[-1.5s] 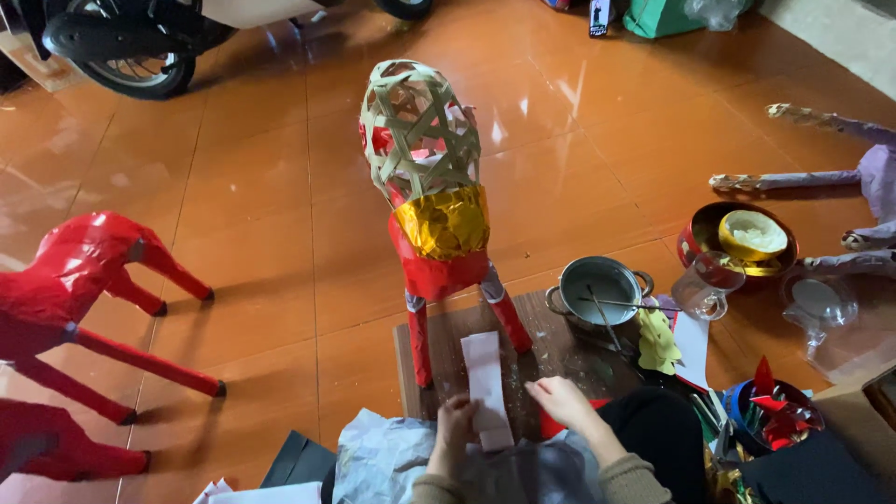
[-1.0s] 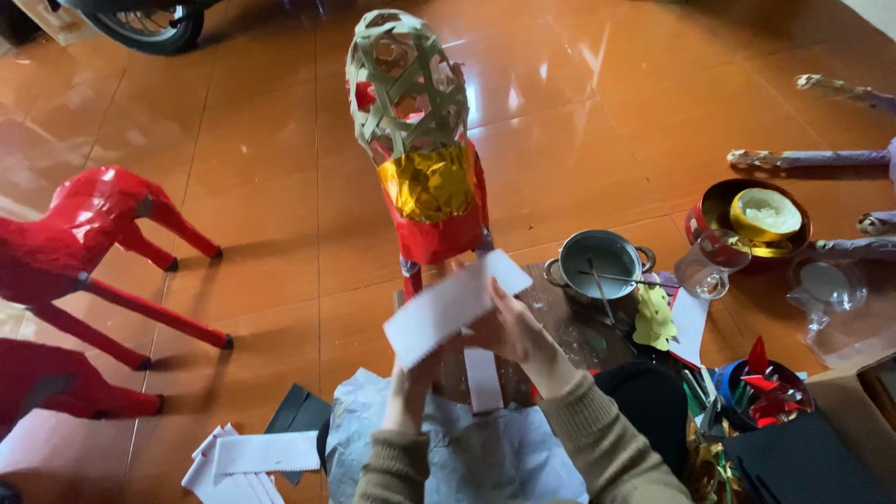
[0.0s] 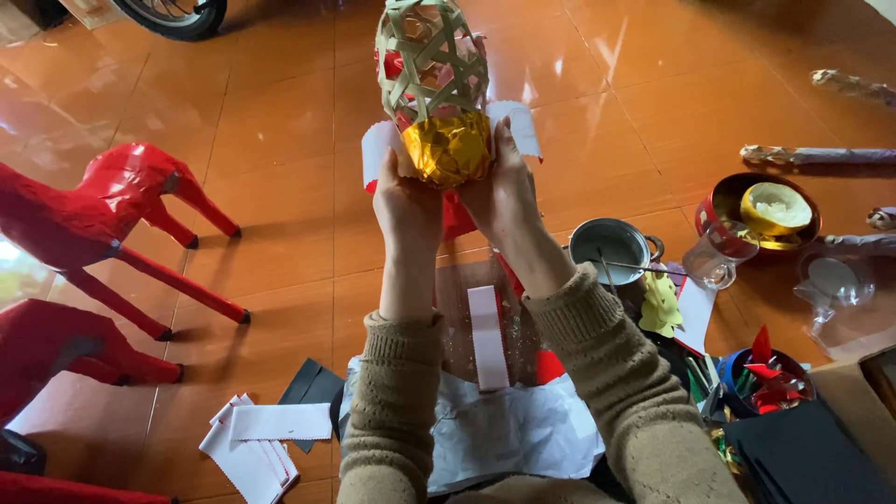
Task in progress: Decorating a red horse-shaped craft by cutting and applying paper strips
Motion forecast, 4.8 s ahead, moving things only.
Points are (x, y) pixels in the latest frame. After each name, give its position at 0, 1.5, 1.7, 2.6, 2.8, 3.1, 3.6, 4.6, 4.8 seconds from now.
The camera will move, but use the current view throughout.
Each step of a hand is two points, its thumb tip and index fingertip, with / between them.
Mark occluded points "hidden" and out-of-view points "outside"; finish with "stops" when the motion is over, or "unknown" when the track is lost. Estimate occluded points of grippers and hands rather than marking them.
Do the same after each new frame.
red and white paper strip: (448, 175) (436, 137) (439, 134) (439, 130) (439, 130) (440, 124) (449, 116) (440, 129) (436, 127)
left hand: (384, 145)/(412, 136) (445, 119)/(415, 103) (444, 121)/(404, 99) (441, 123)/(412, 111) (447, 122)/(411, 100) (443, 126)/(389, 75) (433, 127)/(391, 75) (428, 125)/(456, 133) (410, 145)/(403, 127)
right hand: (495, 108)/(470, 106) (496, 124)/(501, 122) (490, 128)/(492, 114) (503, 139)/(521, 80) (484, 136)/(545, 48) (455, 134)/(533, 36) (449, 112)/(482, 23) (447, 117)/(460, 40) (442, 117)/(453, 43)

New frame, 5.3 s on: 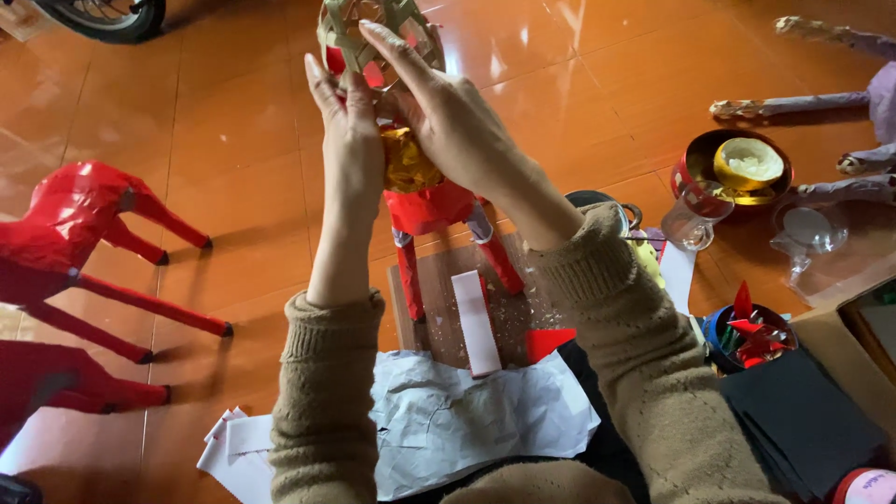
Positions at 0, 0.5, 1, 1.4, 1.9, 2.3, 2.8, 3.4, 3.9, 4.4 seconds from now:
left hand: (350, 73)/(305, 54) (310, 148)/(309, 116) (406, 192)/(419, 200) (402, 191)/(422, 197) (409, 185)/(415, 202) (405, 190)/(397, 210) (404, 179)/(414, 204) (388, 216)/(401, 212) (382, 221)/(379, 203) (414, 181)/(426, 208)
right hand: (390, 94)/(369, 21) (380, 65)/(375, 4) (332, 85)/(311, 17) (341, 85)/(318, 16) (345, 82)/(315, 15) (343, 82)/(318, 20) (336, 84)/(317, 20) (436, 63)/(445, 10) (457, 185)/(462, 180) (446, 184)/(456, 176)

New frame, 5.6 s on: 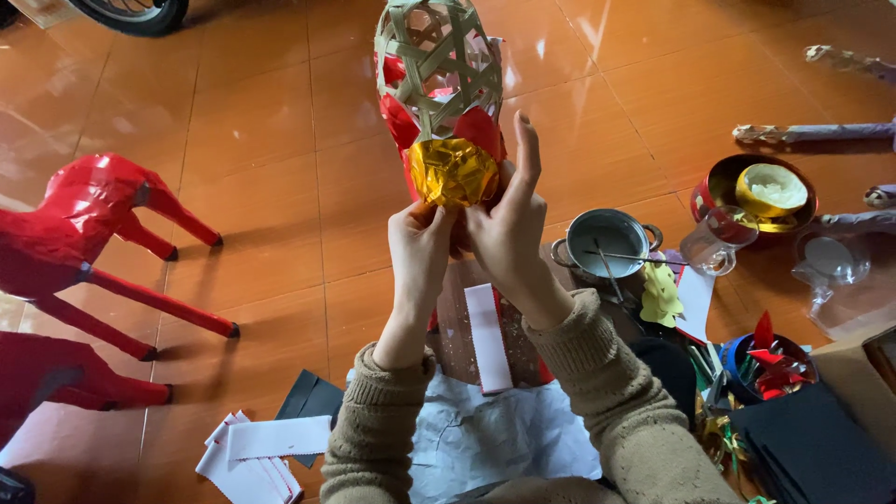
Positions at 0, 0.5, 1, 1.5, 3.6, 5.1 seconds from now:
red paper horse with woven bamboo head and gold muzzle: (454, 189) (454, 189) (454, 189) (443, 182) (239, 248) (246, 284)
thin wooden glue brush: (608, 270) (608, 270) (608, 270) (608, 270) (608, 270) (647, 260)
left hand: (454, 200)/(462, 226) (452, 199)/(463, 219) (403, 300)/(407, 297) (375, 373)/(382, 372) (348, 374)/(341, 371) (502, 374)/(482, 365)
right hand: (471, 189)/(525, 126) (480, 215)/(545, 158) (440, 282)/(436, 269) (403, 222)/(415, 226) (305, 228)/(289, 215) (612, 271)/(624, 271)

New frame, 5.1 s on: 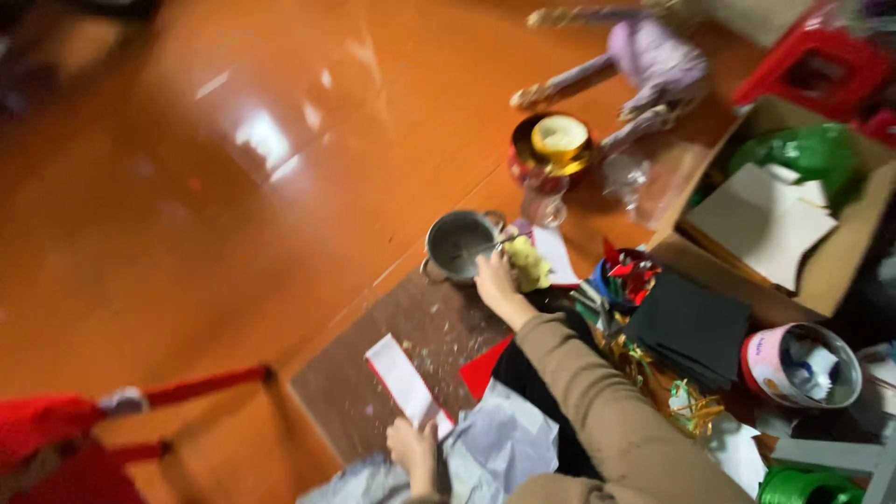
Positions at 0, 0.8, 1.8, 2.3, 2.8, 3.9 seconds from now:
red and white paper strip: (406, 385) (400, 382) (382, 399) (375, 403) (386, 404) (384, 407)
thin wooden glue brush: (496, 246) (464, 291) (373, 406) (440, 440) (366, 393) (341, 396)
left hand: (433, 422)/(410, 426) (422, 415)/(409, 415) (409, 417)/(408, 416) (395, 422)/(401, 425) (411, 421)/(411, 425) (410, 429)/(407, 434)
right hand: (473, 273)/(483, 266) (471, 303)/(465, 300) (414, 410)/(395, 407) (482, 445)/(466, 440) (403, 402)/(384, 397) (387, 399)/(365, 401)

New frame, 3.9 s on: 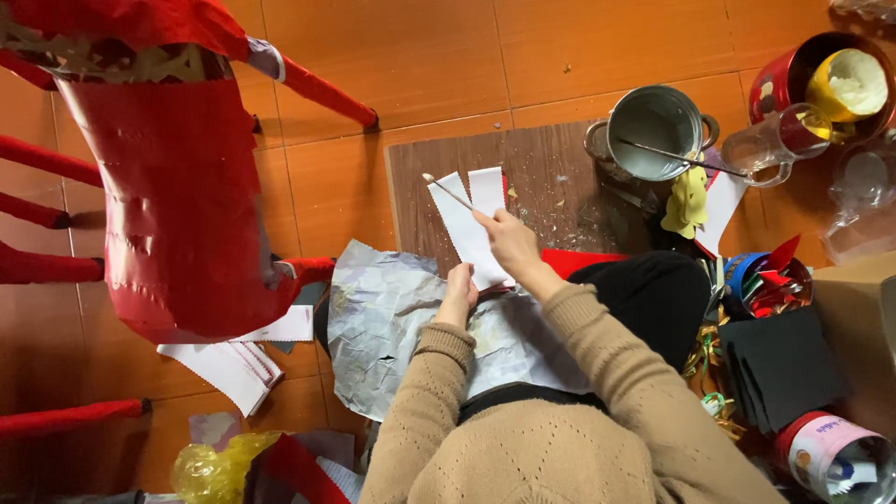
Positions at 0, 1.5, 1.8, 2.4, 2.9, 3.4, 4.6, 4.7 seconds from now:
red and white paper strip: (465, 228) (474, 218) (478, 213) (475, 225) (383, 258) (130, 102) (146, 67) (144, 69)
thin wooden glue brush: (454, 196) (643, 168) stops
left hand: (476, 262)/(464, 262) (484, 251)/(494, 238) (483, 246)/(493, 235) (466, 246)/(468, 239) (320, 308)/(316, 298) outside outside/(47, 2) outside
right hand: (493, 229)/(472, 216) (526, 265)/(517, 248) (518, 248)/(510, 244) (495, 233)/(494, 216) (431, 212)/(415, 189) (200, 35)/(201, 50) (203, 11)/(214, 46) (204, 11)/(211, 46)

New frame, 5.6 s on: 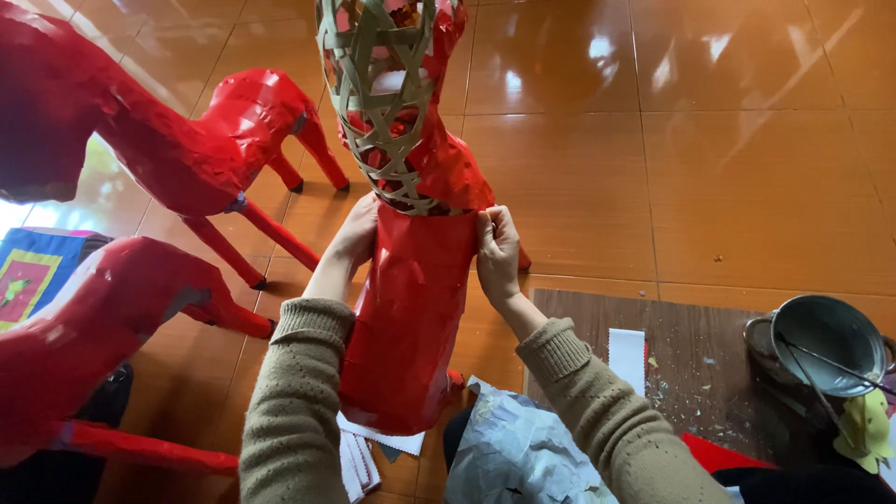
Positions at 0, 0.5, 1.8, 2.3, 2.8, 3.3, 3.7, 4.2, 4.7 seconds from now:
red and white paper strip: (626, 364) (626, 364) (626, 364) (626, 364) (621, 389) (613, 385) (594, 379) stops
thin wooden glue brush: (818, 392) (818, 392) (818, 392) (818, 392) (819, 372) (769, 373) (766, 359) (646, 377) (635, 385)
left hand: (396, 190)/(400, 193) (385, 197)/(387, 194) (300, 235)/(309, 226) (632, 408)/(608, 399) (618, 425)/(601, 416) (598, 410)/(597, 406) (585, 404)/(584, 402) (604, 416)/(590, 405) (601, 417)/(592, 407)
right hand: (485, 212)/(478, 227) (482, 215)/(484, 223) (515, 310)/(525, 273) (674, 473)/(673, 466) (841, 418)/(842, 402) (774, 419)/(759, 409) (780, 416)/(761, 402) (684, 435)/(672, 414) (680, 433)/(660, 409)

